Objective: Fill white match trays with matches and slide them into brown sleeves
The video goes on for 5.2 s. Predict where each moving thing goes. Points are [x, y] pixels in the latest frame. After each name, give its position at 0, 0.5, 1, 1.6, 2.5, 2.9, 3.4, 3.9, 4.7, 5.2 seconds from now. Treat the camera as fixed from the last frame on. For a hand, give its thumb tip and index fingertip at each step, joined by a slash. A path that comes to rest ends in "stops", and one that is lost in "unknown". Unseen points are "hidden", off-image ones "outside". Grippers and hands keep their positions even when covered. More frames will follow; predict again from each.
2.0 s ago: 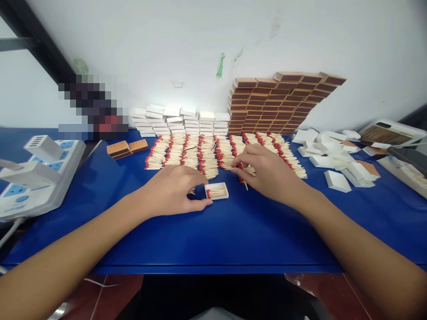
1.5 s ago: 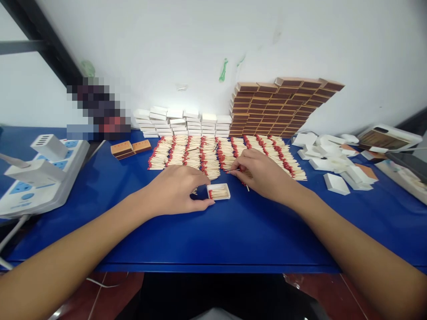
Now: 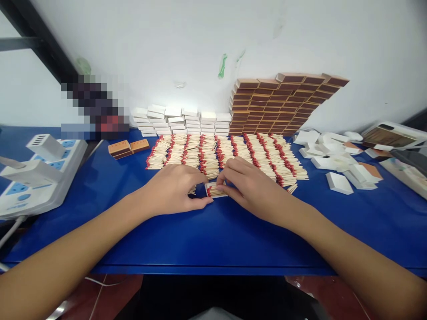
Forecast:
red-tipped match: hidden [228, 170] [216, 183] hidden hidden hidden hidden hidden hidden hidden
right hand: [219, 185]/[221, 190] [234, 169]/[235, 174] [224, 182]/[225, 185] [234, 168]/[231, 170] [233, 170]/[235, 175] [231, 170]/[233, 174] [228, 172]/[231, 177] [231, 172]/[229, 175] [221, 181]/[222, 186] [235, 167]/[235, 172]

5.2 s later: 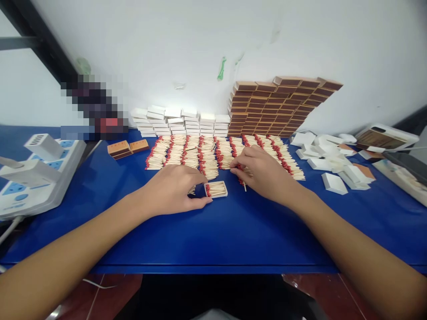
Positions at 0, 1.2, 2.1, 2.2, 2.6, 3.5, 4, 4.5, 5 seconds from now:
left hand: [210, 198]/[202, 190] [209, 197]/[202, 190] [210, 197]/[202, 190] [210, 197]/[202, 189] [210, 197]/[203, 189] [209, 197]/[201, 190] [209, 194]/[193, 192] [210, 197]/[204, 189] [210, 197]/[202, 190]
right hand: [234, 168]/[234, 172] [225, 171]/[229, 175] [231, 167]/[229, 171] [230, 167]/[228, 170] [229, 166]/[226, 170] [228, 169]/[232, 174] [216, 187]/[220, 190] [232, 167]/[232, 170] [228, 167]/[231, 172]

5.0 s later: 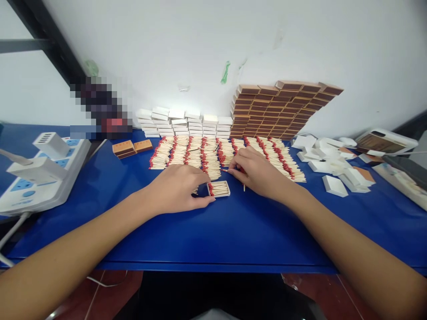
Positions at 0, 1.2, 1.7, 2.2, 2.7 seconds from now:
right hand: [230, 169]/[233, 173] [223, 185]/[227, 189] [233, 168]/[229, 170] [230, 170]/[229, 173] [231, 170]/[234, 175]

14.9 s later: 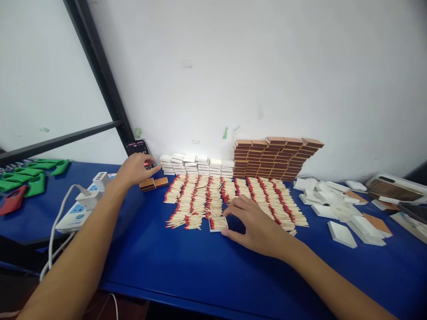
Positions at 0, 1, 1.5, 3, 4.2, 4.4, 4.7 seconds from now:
white match tray: [218, 224] [222, 221] [223, 221] [238, 204] [237, 198] [237, 199] [243, 204]
brown matchbox sleeve: [244, 142] [244, 142] [242, 142] [217, 199] [221, 196] [222, 197] [227, 202]
left hand: [161, 167]/[156, 166] [226, 148]/[224, 141] [246, 146]/[238, 145] [218, 210]/[220, 195] [218, 206]/[221, 191] [219, 207]/[221, 191] [227, 213]/[228, 197]
right hand: [224, 231]/[225, 221] [228, 230]/[232, 221] [226, 232]/[232, 220] [244, 213]/[244, 201] [242, 205]/[245, 195] [241, 198]/[241, 193] [236, 198]/[237, 202]

